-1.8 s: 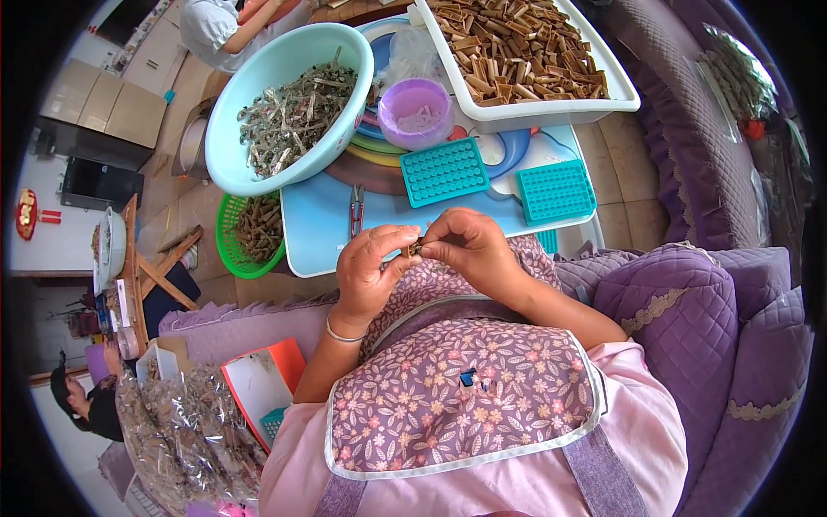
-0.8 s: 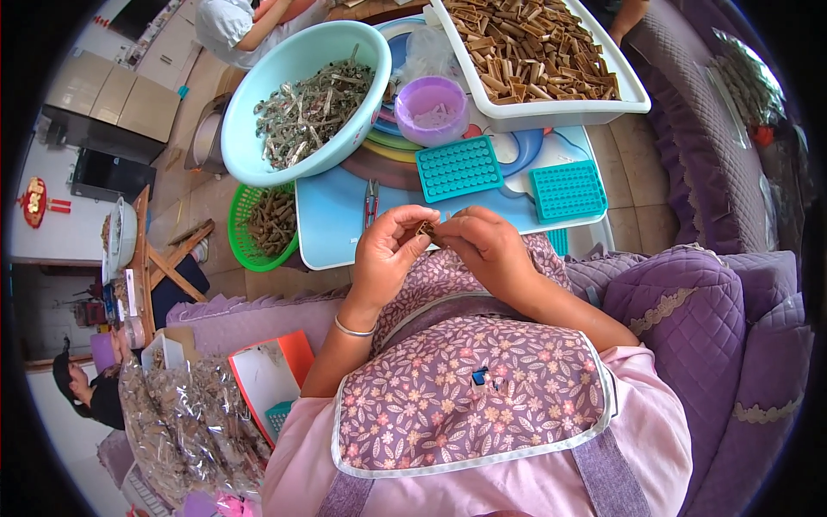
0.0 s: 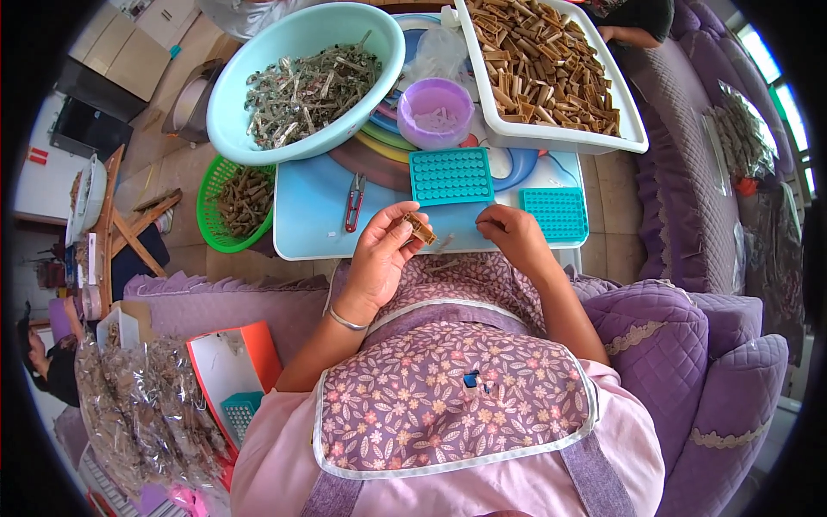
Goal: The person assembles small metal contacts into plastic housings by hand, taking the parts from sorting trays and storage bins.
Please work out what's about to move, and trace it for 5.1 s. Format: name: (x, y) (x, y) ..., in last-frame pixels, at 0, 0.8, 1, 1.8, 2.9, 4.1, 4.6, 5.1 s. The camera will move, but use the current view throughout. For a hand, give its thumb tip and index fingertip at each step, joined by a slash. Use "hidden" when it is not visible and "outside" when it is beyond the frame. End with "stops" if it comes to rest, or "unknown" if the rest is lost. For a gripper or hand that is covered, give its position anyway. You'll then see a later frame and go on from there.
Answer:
empty teal battery tray: (451, 176) (451, 176) (451, 176) (451, 176) (448, 172) (553, 216) (541, 214) (511, 220)
right hand: (485, 231)/(484, 223) (487, 217)/(484, 206) (446, 240)/(449, 214) (442, 247)/(422, 234) (475, 183)/(472, 172) (565, 238)/(566, 241) (542, 247)/(566, 239) (500, 269)/(505, 233)

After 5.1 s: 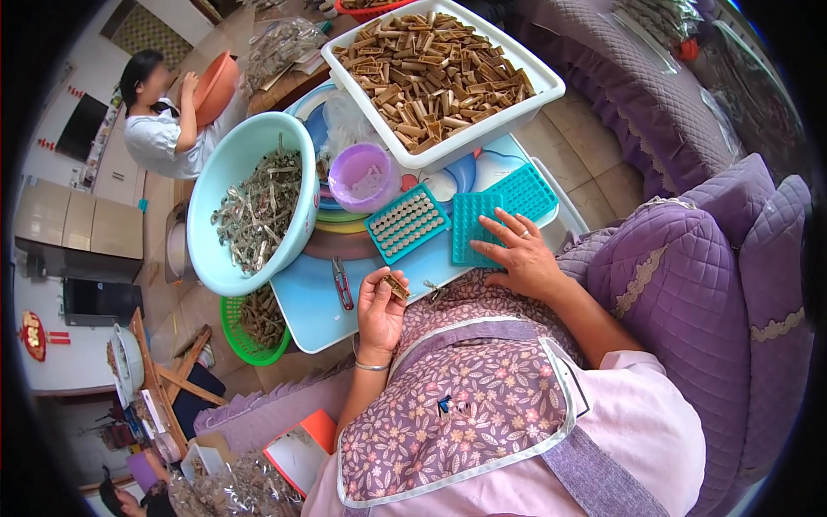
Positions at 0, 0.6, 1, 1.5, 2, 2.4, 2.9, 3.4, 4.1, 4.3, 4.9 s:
brown plastic housing with wire lights: (397, 287) (396, 287) (395, 287) (398, 288) (412, 275) (412, 272) (422, 276) stops
empty teal battery tray: (478, 230) (506, 212) (517, 196) (515, 200) stops
left hand: (383, 285)/(385, 271) (383, 285)/(383, 271) (382, 285)/(383, 271) (384, 284)/(386, 271) (398, 272)/(401, 260) (400, 268)/(403, 255) (412, 270)/(415, 257) stops
right hand: (493, 277)/(478, 245) (494, 258)/(502, 224) (499, 235)/(510, 206) (485, 231)/(502, 184) (429, 195)/(426, 190) (426, 203)/(424, 199) (426, 268)/(415, 253) (443, 219)/(438, 212) (423, 260)/(422, 255) (426, 264)/(422, 260) (424, 255)/(423, 249)

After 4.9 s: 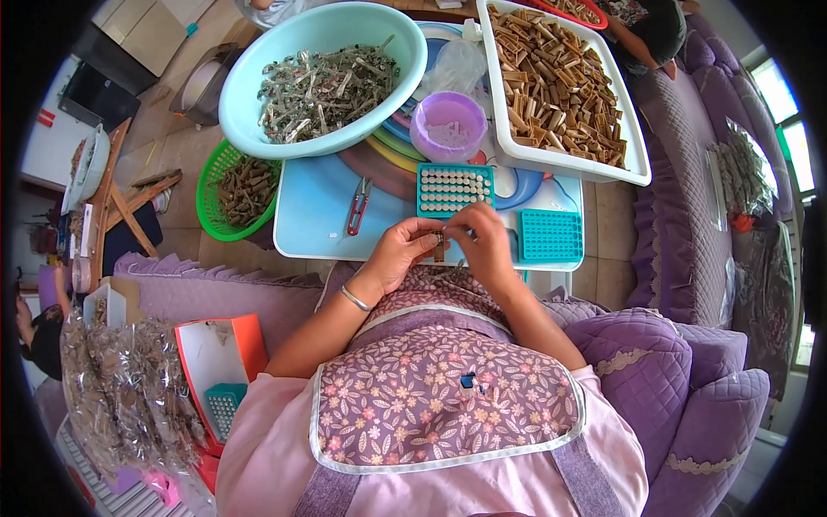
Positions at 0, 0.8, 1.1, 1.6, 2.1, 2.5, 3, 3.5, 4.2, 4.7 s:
brown plastic housing with wire lights: (439, 247) (437, 256) (425, 249) (418, 221) (435, 217) (420, 220) (439, 239) (441, 252) (425, 249) (417, 249)
brown plastic housing cover: hidden hidden hidden (528, 71) (438, 212) (423, 216) (440, 237) (442, 250) (426, 246) (418, 247)
left hand: (435, 238)/(442, 227) (437, 252)/(441, 242) (427, 240)/(433, 232) (410, 211)/(415, 197) (428, 218)/(425, 201) (433, 229)/(425, 204) (444, 242)/(439, 218) (442, 263)/(437, 239) (413, 239)/(422, 227) (403, 240)/(411, 227)
right hand: (455, 229)/(458, 225) (440, 249)/(452, 236) (520, 108)/(521, 98) (524, 74)/(524, 62) (441, 231)/(453, 221) (436, 240)/(443, 229) (443, 251)/(452, 231) (453, 266)/(451, 244) (486, 243)/(491, 223) (466, 268)/(475, 243)

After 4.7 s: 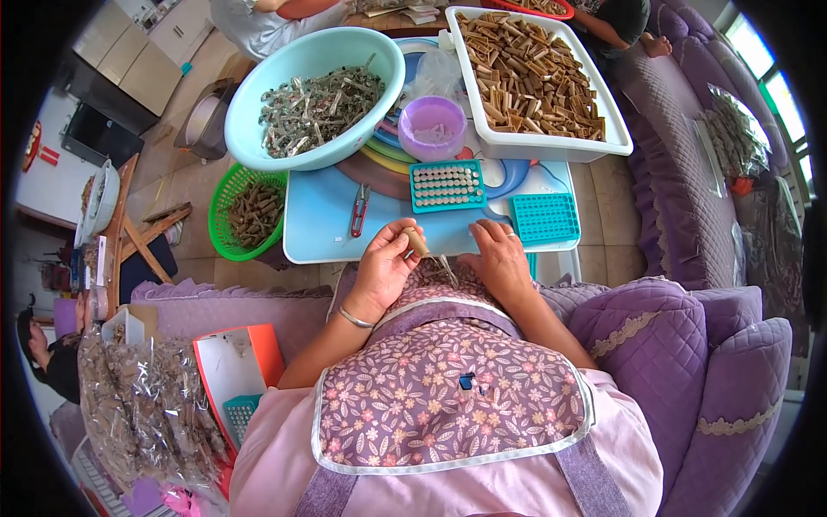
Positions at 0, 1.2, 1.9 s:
brown plastic housing with wire lights: (417, 243) (431, 253) (393, 238)
brown plastic housing cover: (417, 240) (430, 250) (393, 236)
left hand: (403, 236)/(410, 223) (420, 241)/(429, 231) (377, 228)/(385, 218)
right hand: (467, 258)/(472, 232) (439, 247)/(442, 239) (434, 245)/(433, 220)

